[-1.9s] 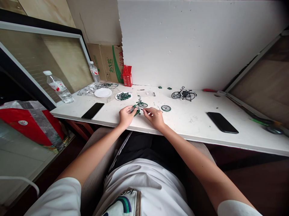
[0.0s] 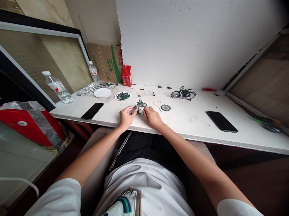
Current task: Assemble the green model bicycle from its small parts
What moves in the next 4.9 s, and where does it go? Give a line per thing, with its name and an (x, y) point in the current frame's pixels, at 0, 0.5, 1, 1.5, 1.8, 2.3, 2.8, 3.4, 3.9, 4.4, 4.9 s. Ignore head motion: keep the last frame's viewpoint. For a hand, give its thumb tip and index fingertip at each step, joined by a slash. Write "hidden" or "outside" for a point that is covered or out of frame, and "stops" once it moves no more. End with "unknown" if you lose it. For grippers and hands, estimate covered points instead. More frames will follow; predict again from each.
small dark screwdriver: (142, 110) (143, 110) (143, 110) (142, 110) (143, 110) (143, 110) (143, 111) (148, 110) (148, 110) (145, 110) hidden
left hand: (138, 109)/(137, 107) (139, 110)/(137, 107) (139, 111)/(138, 107) (139, 110)/(137, 107) (140, 111)/(138, 107) (139, 111)/(137, 107) (139, 110)/(137, 107) (134, 105)/(131, 105) (135, 106)/(132, 105) (134, 106)/(131, 105) (136, 108)/(134, 106)
right hand: (142, 111)/(144, 113) (143, 112)/(144, 111) (144, 110)/(145, 113) (143, 111)/(144, 113) (143, 110)/(145, 114) (143, 111)/(143, 112) (143, 111)/(143, 112) (149, 109)/(150, 111) (149, 111)/(150, 112) (147, 109)/(146, 108) (142, 110)/(141, 107)

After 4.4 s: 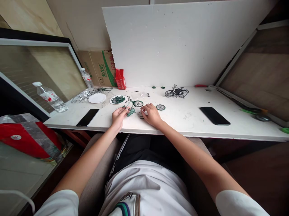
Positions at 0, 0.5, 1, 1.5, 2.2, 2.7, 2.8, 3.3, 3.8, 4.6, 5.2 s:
left hand: (129, 109)/(126, 108) (131, 111)/(129, 109) (132, 112)/(130, 108) (136, 115)/(134, 110) (133, 112)/(131, 110) (134, 111)/(131, 106) (134, 111)/(131, 106) (133, 110)/(132, 105) (133, 110)/(132, 106) stops
right hand: (141, 111)/(141, 110) (137, 112)/(135, 110) (136, 112)/(136, 107) (136, 113)/(136, 111) (136, 114)/(136, 112) (136, 114)/(134, 113) stops

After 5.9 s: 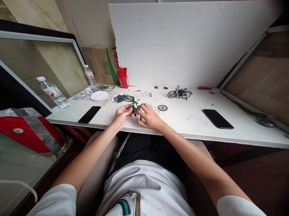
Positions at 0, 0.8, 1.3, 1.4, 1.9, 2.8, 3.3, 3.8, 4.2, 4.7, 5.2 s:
right hand: (137, 118)/(134, 114) (138, 115)/(136, 114) (137, 117)/(136, 115) (137, 116)/(136, 115) (138, 116)/(136, 115) (138, 116)/(135, 115) (153, 103)/(147, 101) (155, 110)/(151, 101) (147, 113)/(150, 102) (161, 105)/(156, 101) (160, 107)/(155, 106)

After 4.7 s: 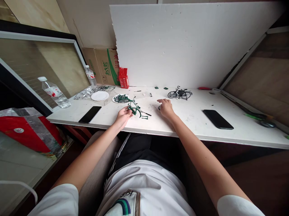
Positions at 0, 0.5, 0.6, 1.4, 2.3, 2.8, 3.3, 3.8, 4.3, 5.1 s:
green model bicycle: (133, 107) (133, 107) (133, 107) (134, 106) (134, 107) (132, 106) (130, 103) (139, 106) (140, 112) (139, 113)
left hand: (133, 110)/(130, 107) (134, 110)/(130, 107) (134, 110)/(130, 107) (134, 110)/(131, 107) (133, 111)/(130, 108) (132, 110)/(130, 107) (132, 108)/(130, 104) (138, 115)/(138, 109) (137, 117)/(139, 113) (137, 119)/(136, 113)
right hand: (161, 106)/(157, 101) (160, 107)/(156, 106) (159, 107)/(155, 107) (157, 108)/(155, 107) (162, 107)/(157, 103) (164, 106)/(160, 105) (156, 113)/(158, 113) (157, 112)/(157, 112) (158, 111)/(156, 108) (167, 110)/(159, 109)

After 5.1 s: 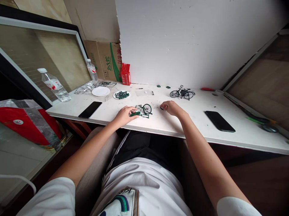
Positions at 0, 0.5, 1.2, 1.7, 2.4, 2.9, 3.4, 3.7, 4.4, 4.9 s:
green model bicycle: (140, 111) (139, 111) (140, 110) (139, 110) (140, 103) (143, 105) stops
left hand: (138, 116)/(138, 111) (128, 110)/(130, 111) (131, 110)/(129, 110) (131, 106)/(130, 108) (133, 105)/(132, 102) (136, 107)/(134, 105) stops

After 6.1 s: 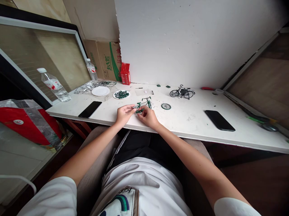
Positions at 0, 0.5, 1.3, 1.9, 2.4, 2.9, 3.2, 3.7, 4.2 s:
left hand: (137, 109)/(135, 106) (139, 111)/(136, 106) (139, 112)/(137, 106) (141, 114)/(140, 112) (144, 112)/(143, 110) (144, 114)/(142, 112) (141, 111)/(141, 113) stops
right hand: (138, 114)/(138, 111) (140, 112)/(138, 111) (141, 113)/(141, 113) (144, 109)/(143, 108) (143, 109)/(142, 108) stops

